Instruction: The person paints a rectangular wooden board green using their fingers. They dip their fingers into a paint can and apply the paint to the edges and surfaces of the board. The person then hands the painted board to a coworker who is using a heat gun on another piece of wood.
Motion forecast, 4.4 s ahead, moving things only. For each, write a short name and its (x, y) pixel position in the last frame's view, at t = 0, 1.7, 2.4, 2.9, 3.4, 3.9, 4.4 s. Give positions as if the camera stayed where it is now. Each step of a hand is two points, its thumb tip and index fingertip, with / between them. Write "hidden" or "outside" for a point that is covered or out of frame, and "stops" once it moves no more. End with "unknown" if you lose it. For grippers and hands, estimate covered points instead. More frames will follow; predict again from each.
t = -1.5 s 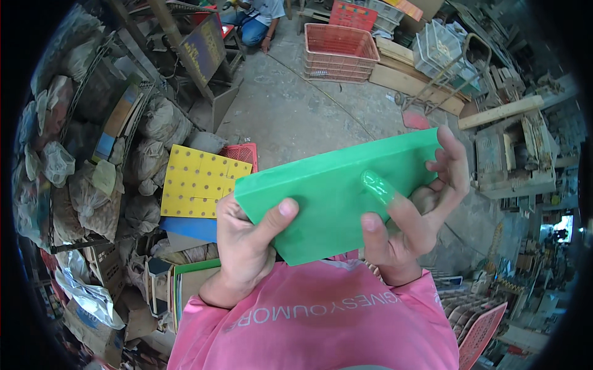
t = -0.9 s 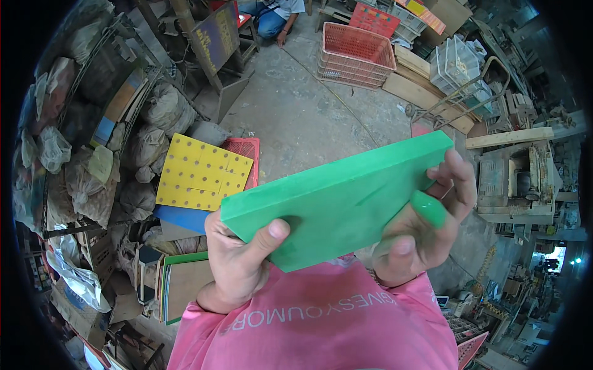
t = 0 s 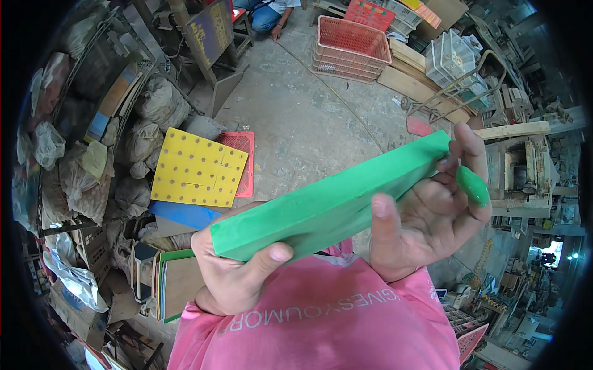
green wooden board: (332, 203) (349, 154) (379, 40) (358, 9) outside outside outside
left hand: (286, 248)/(272, 209) (315, 181)/(307, 159) (371, 39)/(363, 38) (343, 5)/(338, 6) outside outside outside
right hand: (361, 197)/(476, 166) (379, 171)/(404, 137) outside outside outside outside outside/(293, 4)

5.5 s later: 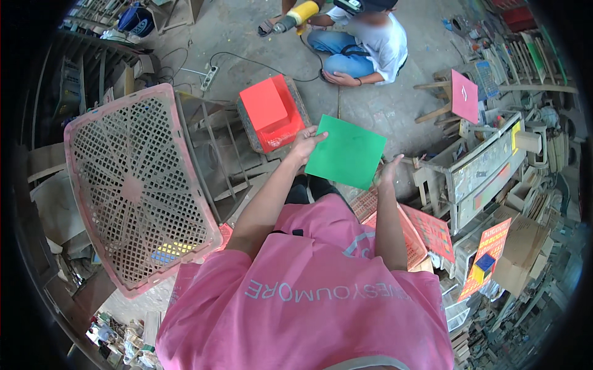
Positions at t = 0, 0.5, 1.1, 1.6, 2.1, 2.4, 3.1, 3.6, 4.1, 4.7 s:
green wooden board: (346, 152) (345, 120) (340, 119) (334, 144) (331, 147) (335, 151) (343, 154) (346, 157) (350, 158) (362, 165)
left hand: (327, 133)/(329, 130) (323, 104)/(324, 103) (327, 105)/(326, 105) (329, 123)/(321, 123) (326, 128)/(319, 128) (330, 132)/(323, 130) (340, 134)/(331, 131) (342, 137)/(333, 134) (346, 137)/(336, 135) (356, 146)/(354, 143)
right hand: (402, 154)/(376, 150) (418, 177)/(404, 180) (414, 225)/(401, 228) (420, 220)/(408, 222) (416, 222)/(406, 225) (420, 215)/(410, 217) (423, 221)/(413, 223) (424, 224)/(413, 226) (426, 227)/(414, 229) (420, 185)/(406, 181)

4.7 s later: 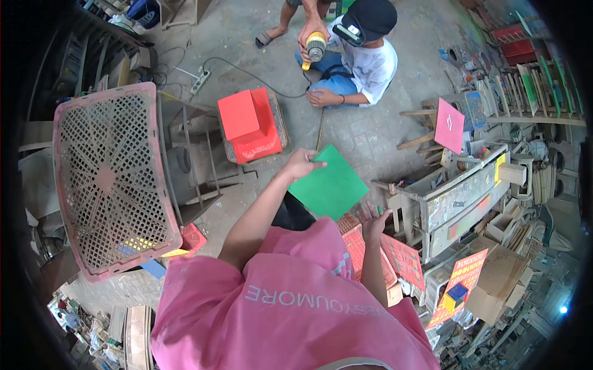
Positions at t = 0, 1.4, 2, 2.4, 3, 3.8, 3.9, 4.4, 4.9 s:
green wooden board: (329, 185) (339, 140) (346, 115) (349, 111) (349, 102) (341, 82) (337, 76) (357, 60) (320, 110)
left hand: (324, 165)/(323, 163) (318, 130)/(322, 127) (323, 101)/(327, 100) (313, 103)/(317, 100) (305, 101)/(307, 98) (284, 85)/(290, 79) (278, 78)/(284, 73) (277, 52)/(281, 52) (274, 112)/(278, 110)
right hand: (391, 210)/(378, 205) (376, 150)/(392, 154) (386, 125)/(399, 132) (387, 123)/(401, 129) (390, 114)/(401, 119) (392, 94)/(403, 97) (394, 88)/(406, 93) (419, 82)/(429, 94) (364, 110)/(380, 118)

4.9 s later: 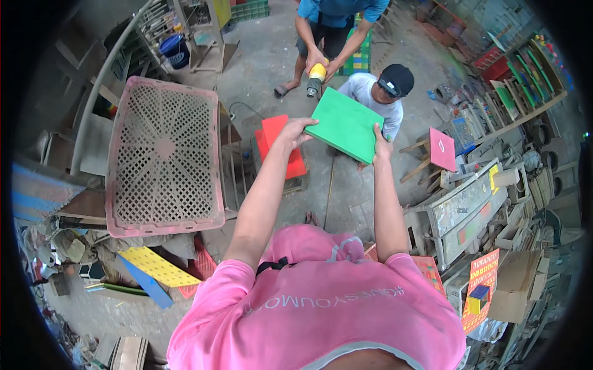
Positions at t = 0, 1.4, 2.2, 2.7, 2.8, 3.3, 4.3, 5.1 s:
green wooden board: (345, 125) (407, 176) (427, 188) (428, 187) (428, 187) (428, 182) (398, 201) (438, 206)
left hand: (316, 120)/(317, 121) (384, 185)/(389, 162) (385, 203)/(394, 196) (389, 203)/(398, 191) (387, 204)/(400, 189) (381, 202)/(396, 182) (383, 200)/(386, 188) (424, 191)/(425, 187)
right hand: (374, 125)/(386, 135) (426, 160)/(432, 138) (464, 172)/(471, 139) (464, 172)/(473, 140) (463, 170)/(474, 141) (454, 180)/(472, 142) (425, 206)/(446, 184) (492, 243)/(492, 214)

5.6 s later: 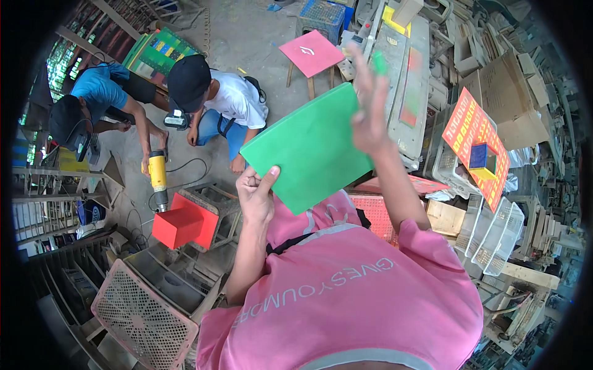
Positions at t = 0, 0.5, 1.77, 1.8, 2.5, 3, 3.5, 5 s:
green wooden board: (310, 148) (317, 154) (296, 123) (300, 120) (324, 98) (369, 101) (359, 121) (356, 116)
left hand: (275, 169)/(273, 159) (256, 173)/(269, 160) (247, 160)/(260, 146) (249, 159)/(262, 146) (299, 154)/(287, 149) (341, 138)/(337, 135) (340, 141)/(338, 139) (350, 140)/(349, 142)
right hand: (353, 122)/(373, 57) (506, 122)/(457, 44) (489, 129)/(455, 79) (489, 132)/(457, 81) (401, 197)/(429, 119) (434, 99)/(448, 94) (419, 189)/(427, 183) (409, 179)/(413, 174)

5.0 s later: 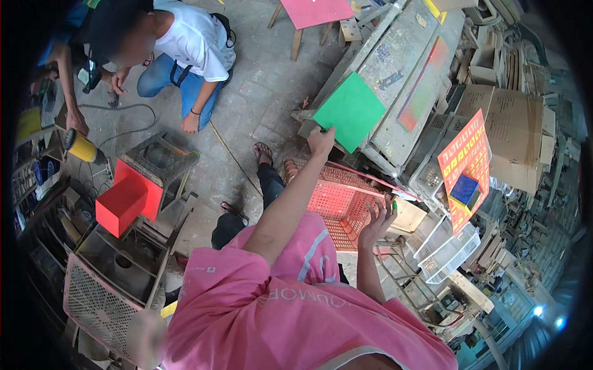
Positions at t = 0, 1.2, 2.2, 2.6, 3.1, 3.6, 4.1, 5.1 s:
green wooden board: (349, 112) (348, 166) stops
left hand: (330, 127)/(327, 127) (242, 316)/(242, 310) (287, 353)/(284, 348) outside outside (216, 368)/(218, 364) (223, 345)/(224, 342) (205, 279)/(206, 272)
right hand: (386, 210)/(392, 201) (205, 292)/(206, 287) outside outside outside (280, 342)/(278, 338) (286, 337)/(297, 332) (287, 292)/(305, 286)

